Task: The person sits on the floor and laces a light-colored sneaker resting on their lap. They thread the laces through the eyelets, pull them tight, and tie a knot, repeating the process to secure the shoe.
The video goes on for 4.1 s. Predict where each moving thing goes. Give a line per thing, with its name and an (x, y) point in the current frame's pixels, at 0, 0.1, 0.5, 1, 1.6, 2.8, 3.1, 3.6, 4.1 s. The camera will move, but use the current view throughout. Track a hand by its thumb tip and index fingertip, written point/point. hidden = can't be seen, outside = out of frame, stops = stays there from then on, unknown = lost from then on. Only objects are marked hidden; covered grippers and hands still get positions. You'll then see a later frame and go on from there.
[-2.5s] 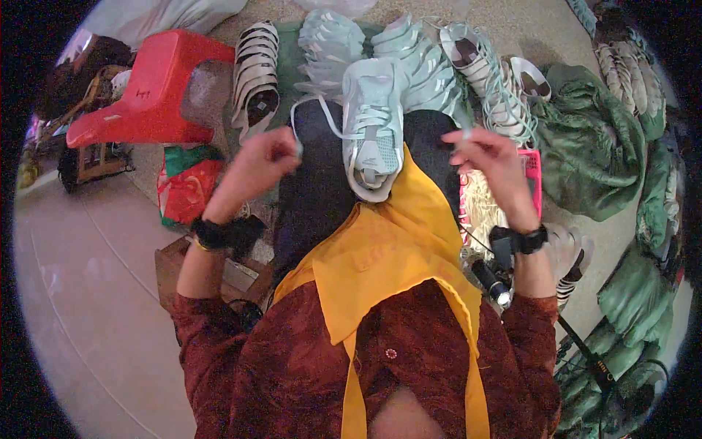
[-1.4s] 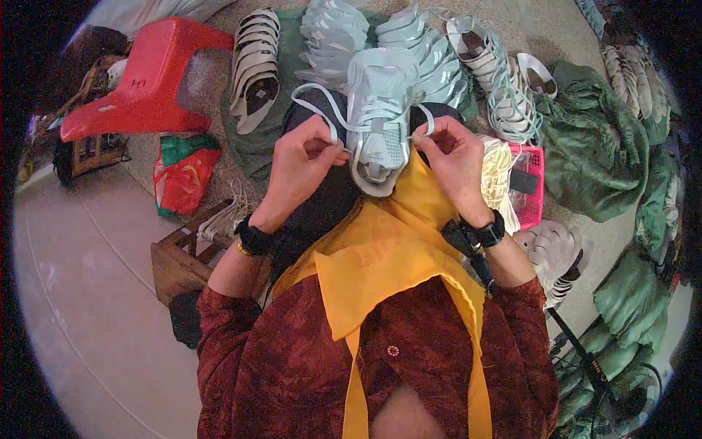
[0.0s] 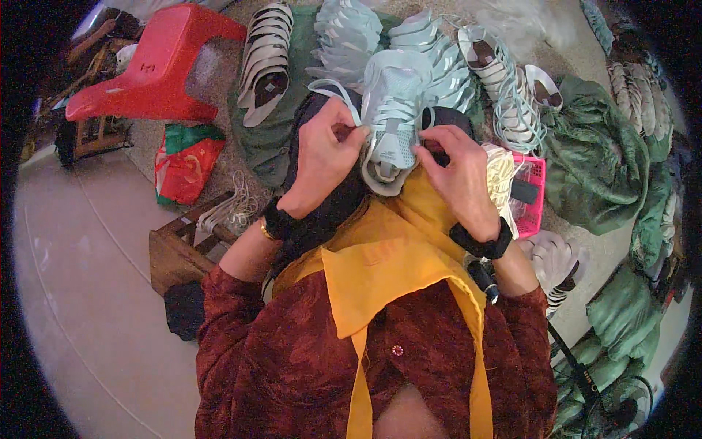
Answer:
light blue shoelace: (389, 110) (391, 110) (393, 111) (395, 111) (392, 112) (355, 101) (353, 99) (414, 150) (418, 136)
left hand: (363, 127)/(349, 129) (363, 127)/(348, 130) (375, 135)/(362, 131) (383, 148)/(368, 133) (366, 143)/(367, 130) (376, 147)/(373, 127) (371, 144)/(370, 128) (370, 141)/(362, 138) (398, 156)/(393, 153)
right hand: (421, 148)/(427, 135) (425, 147)/(428, 134) (429, 149)/(427, 140) (426, 143)/(431, 135) (428, 149)/(427, 139) (391, 132)/(392, 125) (391, 130)/(393, 127) (563, 242)/(549, 226) (549, 154)/(536, 154)

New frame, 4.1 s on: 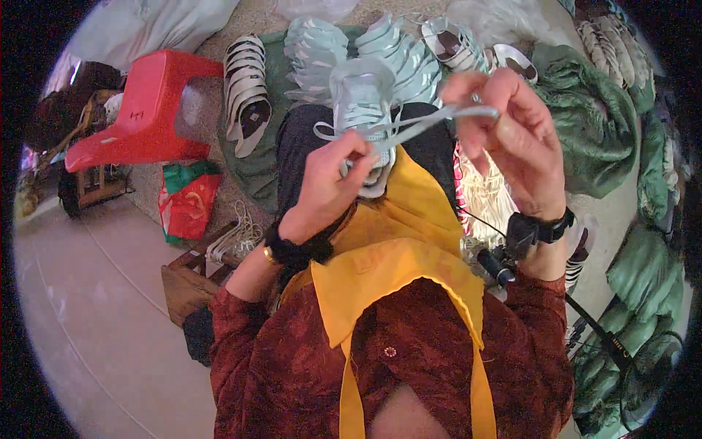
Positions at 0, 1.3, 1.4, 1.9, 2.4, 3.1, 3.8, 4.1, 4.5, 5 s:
light blue shoelace: (378, 134) (364, 132) stops
left hand: (371, 157)/(367, 156) (321, 139)/(320, 138) (314, 139)/(313, 135) (318, 136)/(314, 135) (316, 140)/(311, 133) (301, 166)/(297, 163) (271, 180)/(269, 179) (276, 185)/(271, 185) (279, 183)/(273, 182) (283, 181)/(277, 178)
right hand: (495, 116)/(486, 120) (398, 135)/(395, 124) (403, 137)/(402, 128) (410, 131)/(409, 116) (409, 155)/(410, 146) (428, 148)/(429, 142) (469, 160)/(467, 152) (452, 143)/(457, 143) (409, 127)/(416, 126) (428, 142)/(435, 135)

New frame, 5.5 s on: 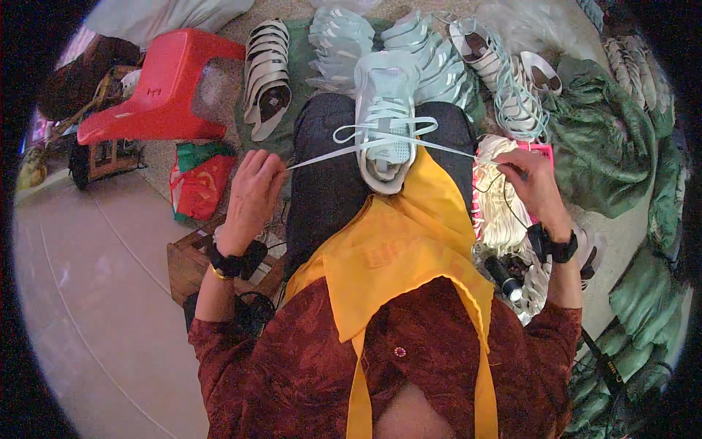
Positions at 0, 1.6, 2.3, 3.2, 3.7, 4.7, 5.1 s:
light blue shoelace: (386, 133) (387, 121) stops
left hand: (282, 172)/(275, 169) (343, 159)/(338, 156) (348, 155)/(338, 154) (349, 139)/(337, 139) (353, 140)/(343, 140) (366, 150)/(356, 141) (358, 143)/(350, 134)
right hand: (504, 169)/(500, 160) (424, 142)/(428, 140) (423, 144)/(429, 142) (425, 146)/(429, 141) (427, 145)/(430, 142) (417, 154)/(426, 142) (423, 152)/(424, 138)

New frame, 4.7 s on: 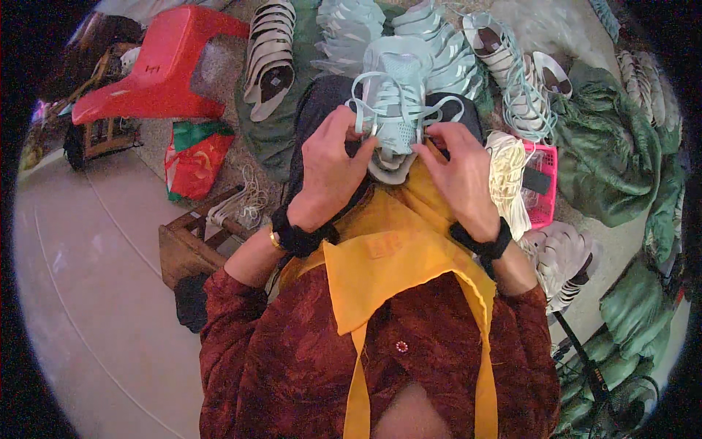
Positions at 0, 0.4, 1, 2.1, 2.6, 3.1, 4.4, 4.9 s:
light blue laced sneaker upper: (396, 108) (395, 108) (396, 104) (396, 103) (386, 97) (352, 94) hidden hidden
light blue shoelace: (397, 104) (395, 105) (395, 100) (395, 102) (380, 99) (310, 90) hidden hidden
left hand: (371, 137)/(361, 128) (363, 129)/(355, 119) (364, 117)/(353, 110) (355, 115)/(346, 112) (393, 178)/(389, 153) (334, 141)/(325, 134) (389, 158)/(400, 140) (373, 134)/(361, 114)
right hand: (424, 145)/(435, 133) (430, 143)/(433, 129) (391, 152)/(393, 143) (431, 148)/(442, 134) (416, 104)/(427, 102) (409, 157)/(396, 138) (432, 168)/(441, 147) (412, 160)/(406, 147)

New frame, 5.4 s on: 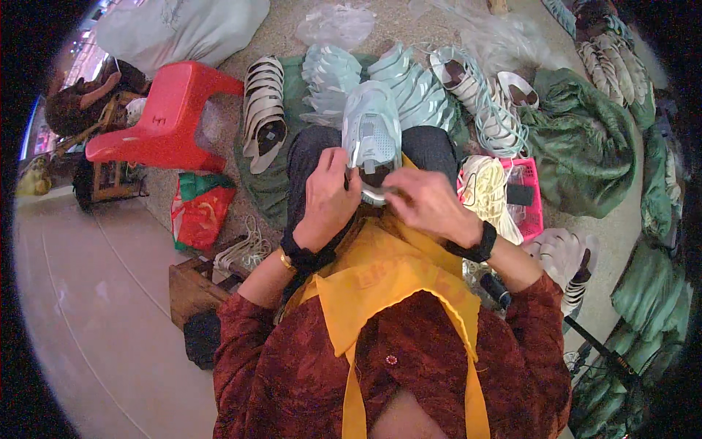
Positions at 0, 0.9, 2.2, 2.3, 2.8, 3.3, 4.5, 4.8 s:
light blue shoelace: hidden hidden (520, 115) (538, 106) (648, 79) (491, 186) (437, 196) (438, 177)
left hand: (353, 170)/(347, 161) (368, 180)/(378, 170) (339, 163)/(331, 164) (339, 160)/(331, 162) (351, 148)/(345, 150) (468, 182)/(459, 193) (420, 188)/(410, 201) (402, 196)/(389, 211)
right hand: (395, 197)/(389, 181) (402, 160)/(403, 150) (527, 112)/(523, 114) (551, 108)/(547, 110) unknown

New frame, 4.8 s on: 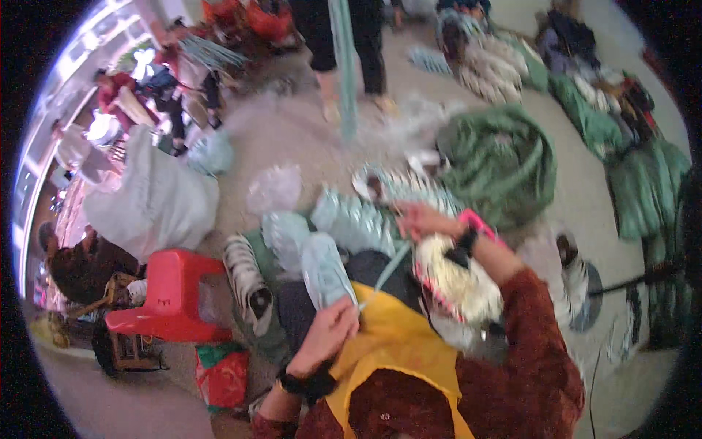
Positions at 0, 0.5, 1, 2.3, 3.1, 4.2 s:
light blue shoelace: (382, 281) (372, 284) (373, 301) (340, 270) (330, 268) (322, 272)
left hand: (357, 307)/(354, 321) (345, 300)/(341, 312) (358, 311)/(352, 317) (323, 280)/(312, 280) (326, 271)/(314, 273) (319, 278)/(313, 273)
right hand: (407, 221)/(398, 203) (352, 263)/(345, 267) (387, 294)/(376, 288) (348, 269)/(350, 266) (339, 265)/(340, 264) (332, 270)/(329, 267)

